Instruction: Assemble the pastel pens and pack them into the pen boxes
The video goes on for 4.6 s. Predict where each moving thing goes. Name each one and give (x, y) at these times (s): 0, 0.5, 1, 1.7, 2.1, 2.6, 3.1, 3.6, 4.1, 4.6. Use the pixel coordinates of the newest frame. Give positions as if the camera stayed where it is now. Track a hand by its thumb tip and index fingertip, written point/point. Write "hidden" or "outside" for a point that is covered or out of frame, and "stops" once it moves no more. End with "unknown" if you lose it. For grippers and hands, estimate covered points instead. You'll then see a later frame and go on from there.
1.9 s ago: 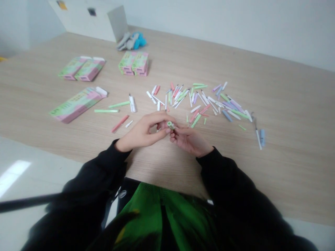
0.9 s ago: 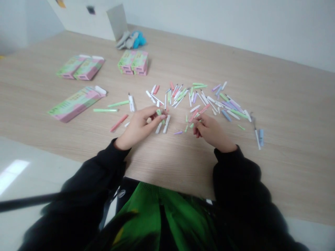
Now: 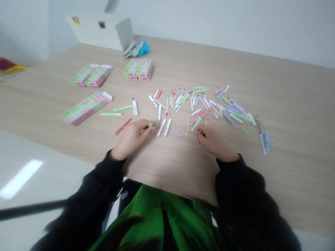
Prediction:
green pen barrel: (150, 125) (141, 115) (152, 122) (164, 125) (170, 131) (164, 127) (161, 129) (161, 129) (162, 128) (166, 134)
small green pen insert: hidden hidden hidden (198, 126) (192, 128) (186, 129) (181, 130) (181, 130) (181, 130) (179, 137)
left hand: (153, 127)/(155, 127) (144, 111)/(145, 115) (157, 126)/(157, 127) (177, 129)/(174, 130) (182, 135)/(179, 141) (178, 130)/(173, 130) (178, 131)/(177, 133) (176, 128)/(177, 136) (177, 129)/(176, 137) (183, 141)/(176, 147)
right hand: (196, 131)/(198, 137) (199, 131)/(194, 135) (197, 131)/(191, 135) (191, 125)/(193, 128) (179, 135)/(173, 134) (183, 132)/(180, 131) (185, 131)/(179, 129) (185, 131)/(179, 131) (185, 132)/(179, 132) (180, 136)/(177, 135)

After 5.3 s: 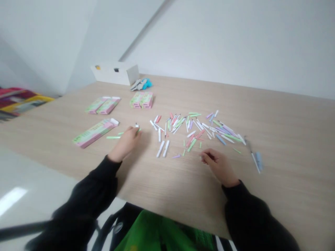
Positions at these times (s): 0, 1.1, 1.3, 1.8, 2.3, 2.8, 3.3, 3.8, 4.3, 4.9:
green pen barrel: (195, 115) (195, 115) (198, 115) (202, 104) (186, 119) (178, 142) (188, 141) (186, 145) (187, 145) (175, 141)
small green pen insert: hidden hidden hidden hidden hidden (199, 148) (200, 143) hidden hidden (185, 153)
left hand: (142, 132)/(140, 138) (192, 111)/(191, 112) (198, 115)/(196, 111) (202, 106)/(203, 107) (192, 115)/(188, 123) (177, 123)/(177, 131) (181, 136)/(176, 142) (188, 147)/(193, 150) (188, 148)/(192, 150) (179, 141)/(176, 140)
right hand: (200, 153)/(201, 159) (205, 161)/(204, 167) (209, 163)/(205, 170) (211, 165)/(205, 173) (203, 161)/(201, 166) (203, 146)/(201, 149) (203, 138)/(201, 144) (190, 143)/(186, 131) (194, 141)/(193, 131) (186, 151)/(183, 148)

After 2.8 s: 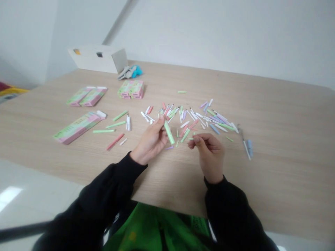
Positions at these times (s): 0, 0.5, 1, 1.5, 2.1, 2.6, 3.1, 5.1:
green pen barrel: (169, 132) (179, 131) (178, 135) (178, 135) (166, 132) (157, 123) (153, 122) (93, 141)
blue pen barrel: (250, 148) (250, 148) (250, 148) (250, 148) (250, 148) (250, 148) (250, 148) (236, 138)
small green pen insert: (192, 138) (191, 132) hidden hidden (177, 143) (185, 134) hidden (196, 137)
left hand: (167, 113)/(168, 121) (171, 125)/(167, 132) (179, 138)/(185, 140) (179, 138)/(184, 140) (170, 131)/(167, 130) (157, 121)/(156, 122) (153, 120)/(152, 122) (99, 146)/(100, 140)
right hand: (195, 136)/(194, 139) (195, 127)/(193, 133) (181, 133)/(177, 121) (185, 131)/(185, 120) (179, 142)/(175, 139) (184, 135)/(183, 135) (196, 137)/(195, 137) (236, 141)/(233, 135)

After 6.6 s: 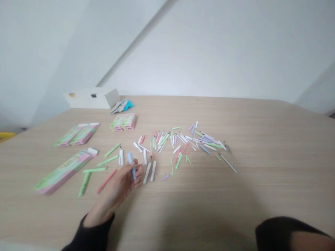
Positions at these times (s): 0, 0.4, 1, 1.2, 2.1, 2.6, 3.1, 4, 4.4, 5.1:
blue pen barrel: (132, 166) (117, 168) (118, 167) (118, 166) (159, 162) (167, 166) (162, 171) (160, 168) (161, 169) (165, 174)
left hand: (141, 163)/(137, 167) (131, 170)/(129, 177) (132, 169)/(129, 186) (132, 169)/(129, 184) (166, 158)/(164, 164) (172, 163)/(169, 170) (180, 167)/(181, 166) (176, 167)/(172, 172) (177, 171)/(172, 176) (183, 175)/(178, 178)

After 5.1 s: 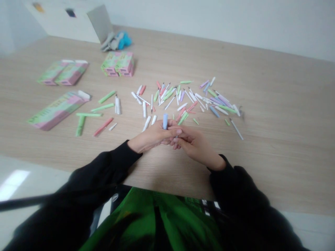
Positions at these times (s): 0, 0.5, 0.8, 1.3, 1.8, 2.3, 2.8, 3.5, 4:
blue pen barrel: (165, 123) (167, 121) (166, 121) (182, 134) (182, 131) (180, 132) (176, 131) (175, 133) (176, 128)
small blue pen insert: (188, 123) (194, 120) (191, 124) (198, 119) (190, 124) hidden hidden hidden hidden
left hand: (186, 131)/(179, 134) (171, 115)/(173, 121) (167, 112)/(171, 119) (187, 137)/(183, 144) (186, 136)/(180, 144) (184, 135)/(179, 143) (183, 131)/(181, 139) (185, 132)/(181, 139) (179, 123)/(180, 130)
right hand: (173, 139)/(168, 135) (188, 122)/(190, 125) (190, 122)/(190, 127) (199, 112)/(192, 119) (189, 118)/(179, 123) (182, 124)/(173, 127) (184, 127)/(181, 118) (180, 128)/(184, 124) (186, 123)/(190, 124)

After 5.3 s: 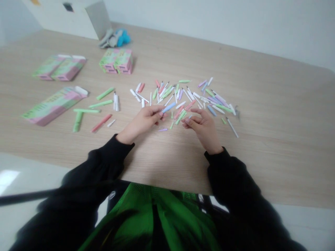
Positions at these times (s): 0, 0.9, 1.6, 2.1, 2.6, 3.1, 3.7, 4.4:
blue pen barrel: (167, 109) (141, 100) (149, 110) (156, 114) (156, 115) (159, 117) (175, 126) (168, 125)
small blue pen insert: hidden hidden (167, 113) (172, 119) (171, 122) (178, 120) (188, 116) hidden
left hand: (166, 115)/(168, 114) (157, 103)/(155, 110) (164, 113)/(162, 120) (169, 118)/(168, 126) (174, 123)/(174, 122) (177, 127)/(172, 128) (179, 131)/(180, 137) (176, 122)/(175, 134)
right hand: (185, 118)/(189, 113) (159, 135)/(156, 134) (181, 117)/(178, 109) (180, 117)/(181, 116) (171, 124)/(174, 123) (165, 131)/(163, 123) (183, 114)/(185, 116) (177, 123)/(173, 106)

